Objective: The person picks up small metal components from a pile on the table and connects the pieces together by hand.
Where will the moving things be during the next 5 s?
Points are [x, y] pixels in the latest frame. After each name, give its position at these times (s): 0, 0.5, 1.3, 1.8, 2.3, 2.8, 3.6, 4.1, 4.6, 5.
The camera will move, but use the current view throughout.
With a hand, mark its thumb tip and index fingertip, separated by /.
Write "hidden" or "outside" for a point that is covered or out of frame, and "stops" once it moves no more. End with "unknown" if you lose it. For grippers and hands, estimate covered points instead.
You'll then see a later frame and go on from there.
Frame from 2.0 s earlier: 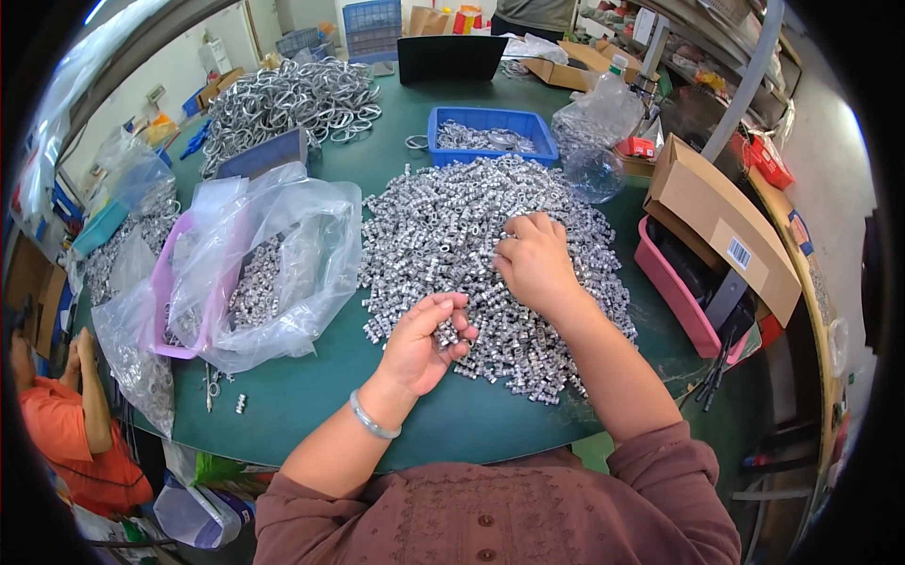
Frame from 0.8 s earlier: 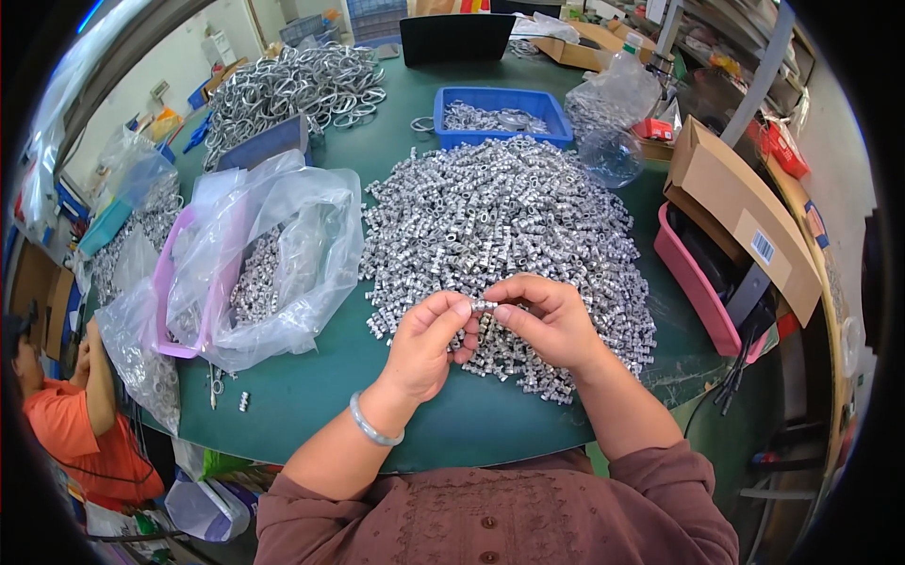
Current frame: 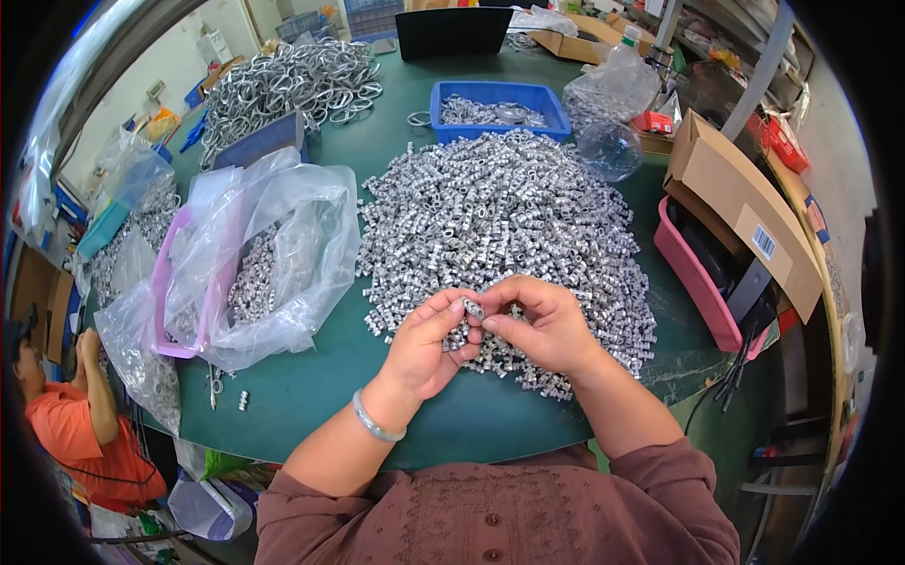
small silver metal component: hidden hidden [502, 264] [477, 303] [473, 301] [474, 305] hidden hidden hidden hidden
left hand: [458, 302]/[472, 297] [446, 296]/[462, 285] [449, 292]/[463, 297] [457, 300]/[466, 308] [452, 300]/[467, 303] [452, 301]/[467, 300] [439, 294]/[460, 286] [454, 306]/[459, 294] [465, 304]/[466, 293] [463, 308]/[464, 292]
right hand: [490, 322]/[483, 302] [523, 255]/[521, 239] [506, 268]/[505, 257] [493, 312]/[495, 297] [494, 312]/[487, 296] [492, 313]/[485, 299] [549, 213]/[547, 208] [531, 223]/[527, 218] [493, 288]/[483, 280] [500, 308]/[486, 272]

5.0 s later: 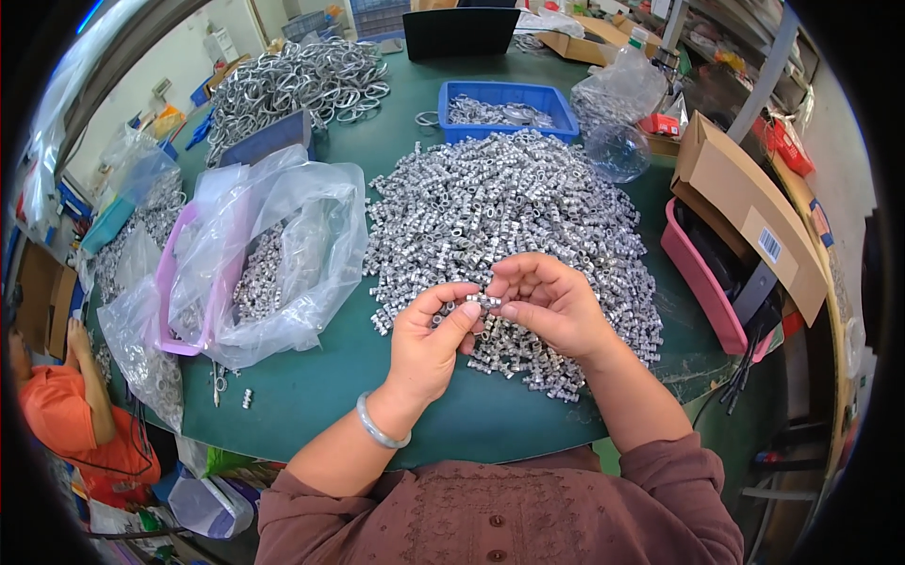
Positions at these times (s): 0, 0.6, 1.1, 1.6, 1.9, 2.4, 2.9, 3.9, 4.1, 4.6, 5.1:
handful of small metal components: [462, 334] [463, 337] [460, 335] [459, 335] [457, 330] [453, 323] [449, 317] [242, 271] [254, 278] hidden hidden
left hand: [472, 307]/[473, 291] [469, 302]/[483, 289] [464, 305]/[472, 288] [464, 302]/[470, 285] [466, 306]/[468, 286] [467, 306]/[469, 286] [443, 290]/[453, 282] [233, 245]/[239, 239] [249, 252]/[253, 246] [251, 259]/[258, 248] [306, 290]/[307, 273]
right hand: [509, 307]/[496, 271] [502, 313]/[491, 277] [497, 312]/[492, 291] [501, 309]/[494, 287] [504, 308]/[495, 281] [506, 304]/[495, 287] [549, 448]/[572, 373] [703, 539]/[756, 495] [697, 548]/[748, 509] [696, 535]/[743, 505] [704, 536]/[750, 511]

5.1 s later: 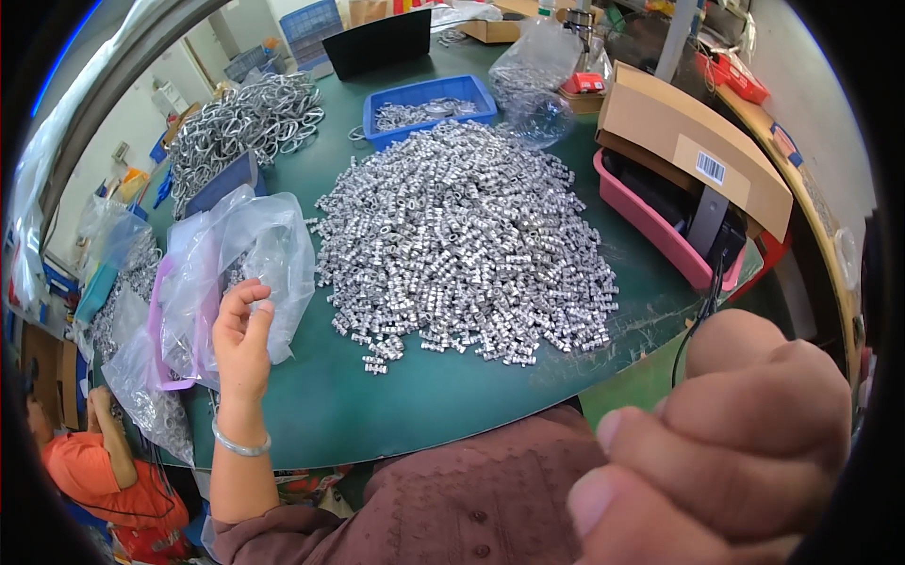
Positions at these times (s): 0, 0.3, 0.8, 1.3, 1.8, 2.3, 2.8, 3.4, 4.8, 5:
left hand: [266, 306]/[265, 292] [342, 321]/[341, 307] [369, 318]/[373, 312] [374, 366]/[370, 350] [392, 343]/[390, 341] [422, 304]/[419, 306] [424, 312]/[423, 314] [423, 315]/[424, 315] stops
right hand: [619, 481]/[652, 447] [507, 391]/[483, 365] [497, 269]/[496, 254] [428, 307]/[430, 300] [416, 321]/[415, 313] [438, 305]/[427, 296] [442, 312]/[434, 304] stops

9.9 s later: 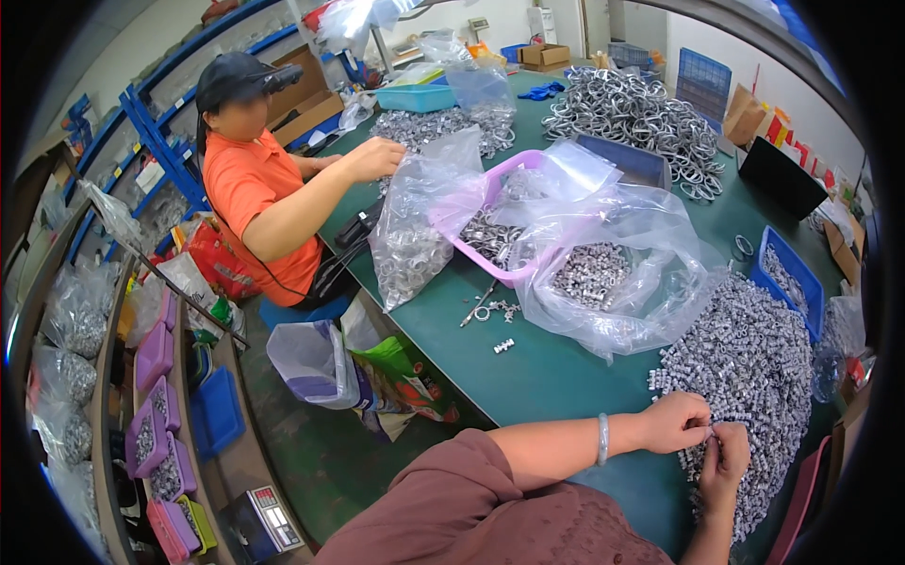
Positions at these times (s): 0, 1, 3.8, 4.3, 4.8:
small silver metal component: [711, 431] [712, 424] [708, 426] [697, 380] [678, 322]
left hand: [704, 433]/[695, 430] [704, 427]/[695, 423] [702, 430]/[697, 427] [704, 418]/[697, 420] [670, 319]/[678, 336]
right hand: [716, 438]/[716, 430] [717, 433]/[719, 426] [713, 436]/[715, 429] outside unknown

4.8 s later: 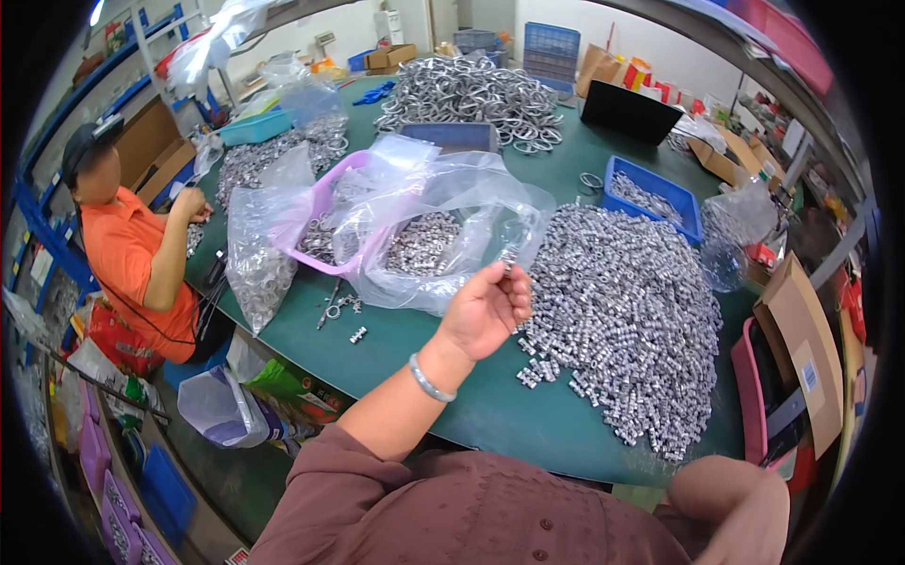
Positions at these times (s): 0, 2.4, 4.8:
small silver metal component: [508, 263] [567, 324] hidden
left hand: [499, 263]/[513, 275] [559, 322]/[564, 333] [600, 339]/[601, 349]

